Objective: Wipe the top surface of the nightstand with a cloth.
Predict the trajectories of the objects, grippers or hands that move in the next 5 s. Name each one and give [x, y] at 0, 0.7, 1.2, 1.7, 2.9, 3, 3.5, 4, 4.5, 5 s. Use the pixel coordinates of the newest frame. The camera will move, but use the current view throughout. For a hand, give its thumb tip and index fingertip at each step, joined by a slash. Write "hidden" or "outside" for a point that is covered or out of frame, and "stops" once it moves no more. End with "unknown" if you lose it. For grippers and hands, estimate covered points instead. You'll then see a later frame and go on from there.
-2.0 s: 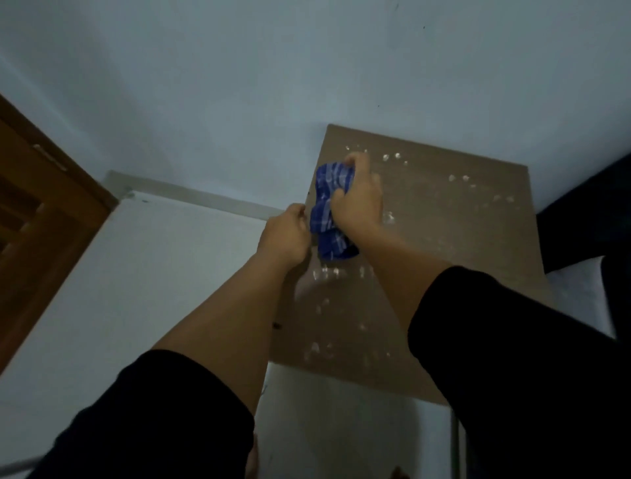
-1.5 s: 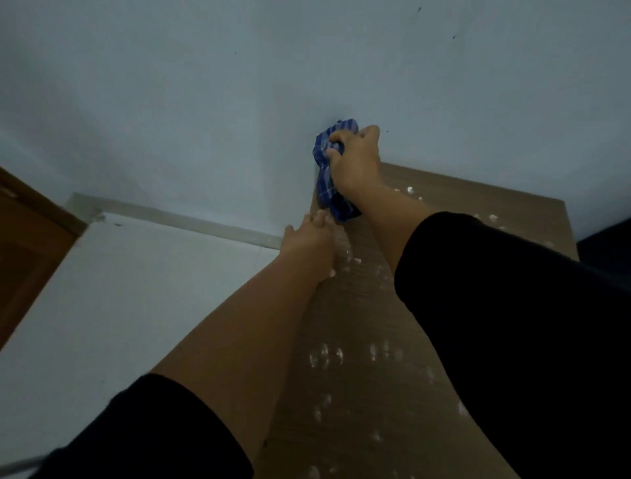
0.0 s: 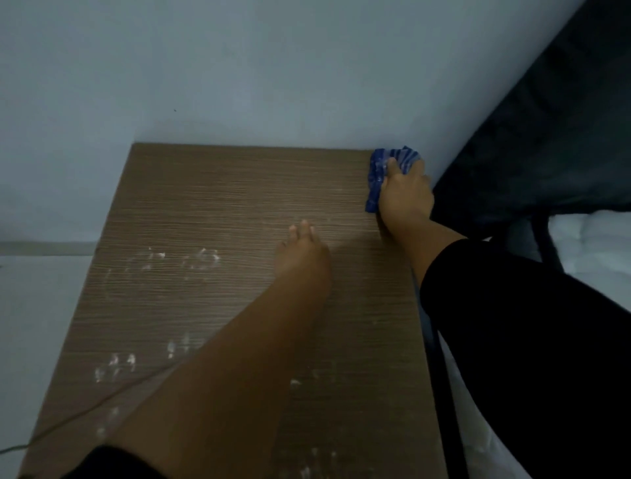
blue plaid cloth: [389, 176] [132, 204] [101, 231] [229, 222] [217, 245] [138, 268] [79, 300] [171, 306] [352, 308] [401, 339]
left hand: [318, 264]/[309, 218] [116, 311]/[94, 279] [114, 309]/[92, 270] [190, 301]/[178, 261] [96, 305]/[105, 303] [25, 319]/[70, 329] outside/[78, 327] [84, 352]/[106, 325] [280, 382]/[266, 344] [247, 368]/[243, 349]
right hand: [389, 178]/[396, 157] [123, 186]/[103, 144] [87, 241]/[92, 206] [222, 228]/[228, 198] [202, 227]/[205, 178] [120, 256]/[127, 212] [59, 318]/[64, 274] [162, 326]/[167, 279] [346, 318]/[353, 279] [391, 337]/[399, 285]

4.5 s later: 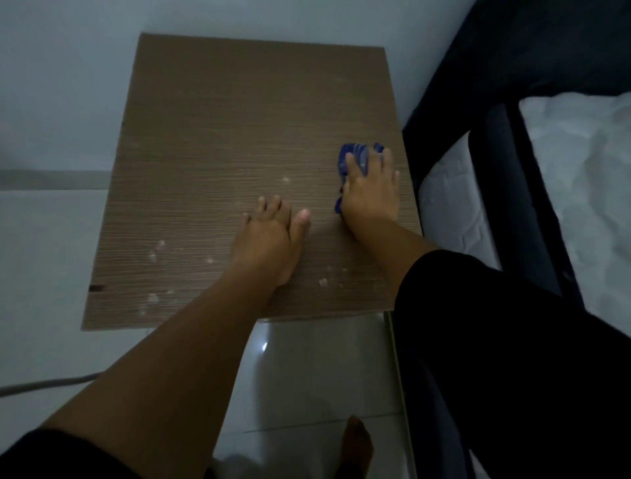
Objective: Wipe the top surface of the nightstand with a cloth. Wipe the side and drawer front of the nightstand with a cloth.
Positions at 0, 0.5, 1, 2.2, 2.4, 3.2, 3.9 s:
blue plaid cloth: [356, 173] [398, 184] [102, 237] [272, 250] [337, 250] [446, 297] [431, 309]
left hand: [302, 212]/[285, 199] [277, 192]/[267, 202] [6, 233]/[109, 253] [213, 262]/[213, 251] [270, 279]/[259, 258] [402, 265]/[384, 241] [398, 282]/[368, 260]
right hand: [352, 179]/[356, 149] [390, 181]/[396, 138] [87, 256]/[78, 212] [262, 274]/[268, 245] [324, 265]/[328, 234] [455, 277]/[444, 261] [429, 294]/[427, 275]

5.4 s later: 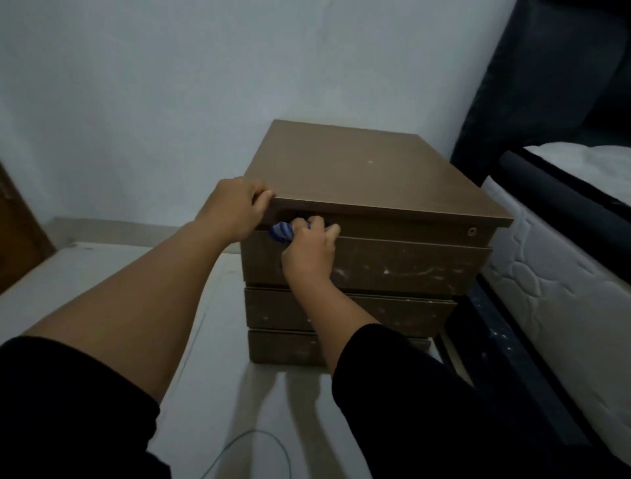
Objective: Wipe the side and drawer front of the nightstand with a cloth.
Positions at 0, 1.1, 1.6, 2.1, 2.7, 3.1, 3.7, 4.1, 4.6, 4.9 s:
blue plaid cloth: [288, 231] [489, 269] [470, 261] [383, 253] [263, 243] [236, 246] [467, 279] [464, 279] [340, 275] [275, 263]
left hand: [268, 188]/[267, 196] [348, 248]/[343, 226] [343, 234]/[342, 225] [287, 220]/[285, 230] [221, 209]/[239, 219] [213, 214]/[231, 227] [349, 250]/[341, 232] [350, 241]/[345, 230] [268, 227]/[260, 227] [230, 211]/[239, 222]
right hand: [296, 240]/[297, 221] [479, 276]/[504, 263] [472, 271]/[483, 254] [376, 266]/[387, 247] [263, 251]/[265, 241] [237, 254]/[238, 237] [456, 289]/[476, 275] [454, 289]/[468, 275] [334, 282]/[343, 271] [274, 272]/[279, 263]

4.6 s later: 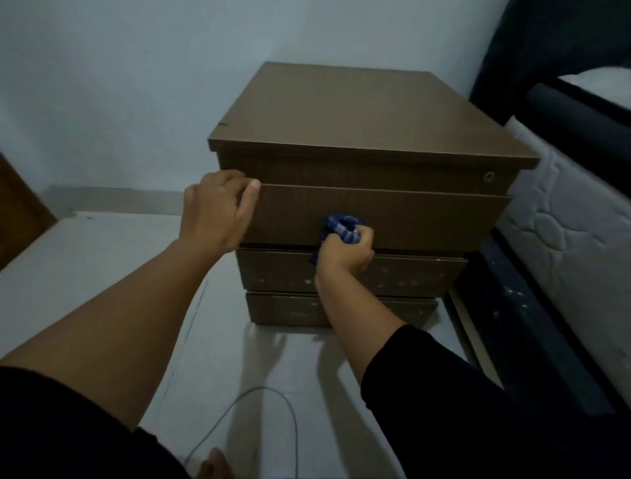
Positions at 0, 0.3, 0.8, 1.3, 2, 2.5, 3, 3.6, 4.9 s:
blue plaid cloth: [339, 232] [266, 221] [213, 218] [344, 262] [468, 266] [441, 261] [391, 258] [310, 255] [436, 286]
left hand: [252, 177]/[246, 180] [207, 161]/[222, 176] [194, 164]/[220, 174] [249, 245]/[244, 242] [346, 267]/[339, 250] [343, 263]/[340, 249] [315, 262]/[313, 248] [242, 240]/[252, 256] [287, 250]/[252, 245]
right hand: [333, 240]/[342, 227] [265, 230]/[270, 220] [208, 220]/[213, 224] [338, 267]/[346, 254] [471, 271]/[482, 260] [440, 266]/[444, 260] [387, 263]/[396, 253] [310, 263]/[317, 249] [432, 288]/[446, 283]

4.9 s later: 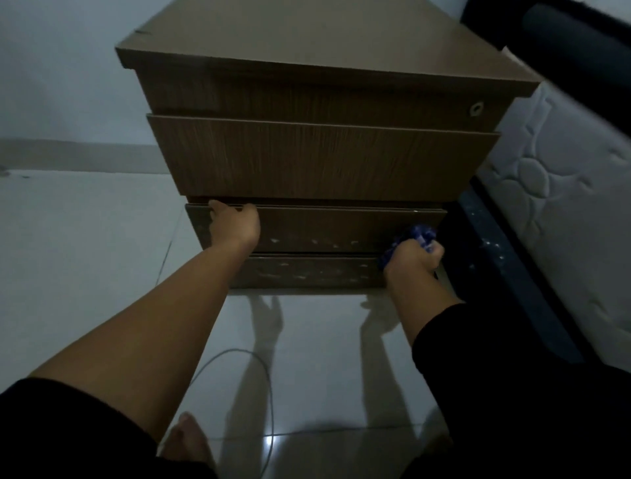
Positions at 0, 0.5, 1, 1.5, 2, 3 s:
blue plaid cloth: [413, 241] [404, 237] [310, 242] [196, 237] [183, 235] [417, 263]
left hand: [247, 204]/[206, 200] [210, 202]/[212, 212] [169, 200]/[189, 206] [161, 194]/[192, 205] [146, 189]/[172, 200] [237, 198]/[231, 216]
right hand: [410, 243]/[424, 237] [400, 236]/[417, 231] [304, 242]/[326, 242] [187, 234]/[212, 239] [172, 240]/[167, 235] [409, 266]/[422, 264]

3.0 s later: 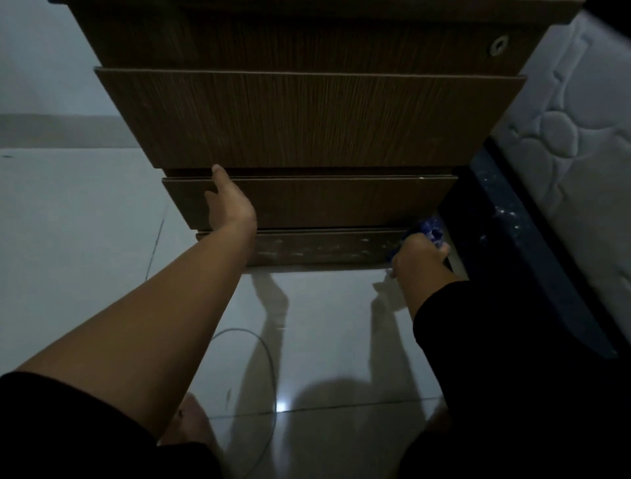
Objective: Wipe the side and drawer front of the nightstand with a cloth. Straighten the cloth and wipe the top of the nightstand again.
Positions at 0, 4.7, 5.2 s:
left hand: [216, 168]/[215, 190] [140, 206]/[196, 222] [145, 204]/[197, 221]

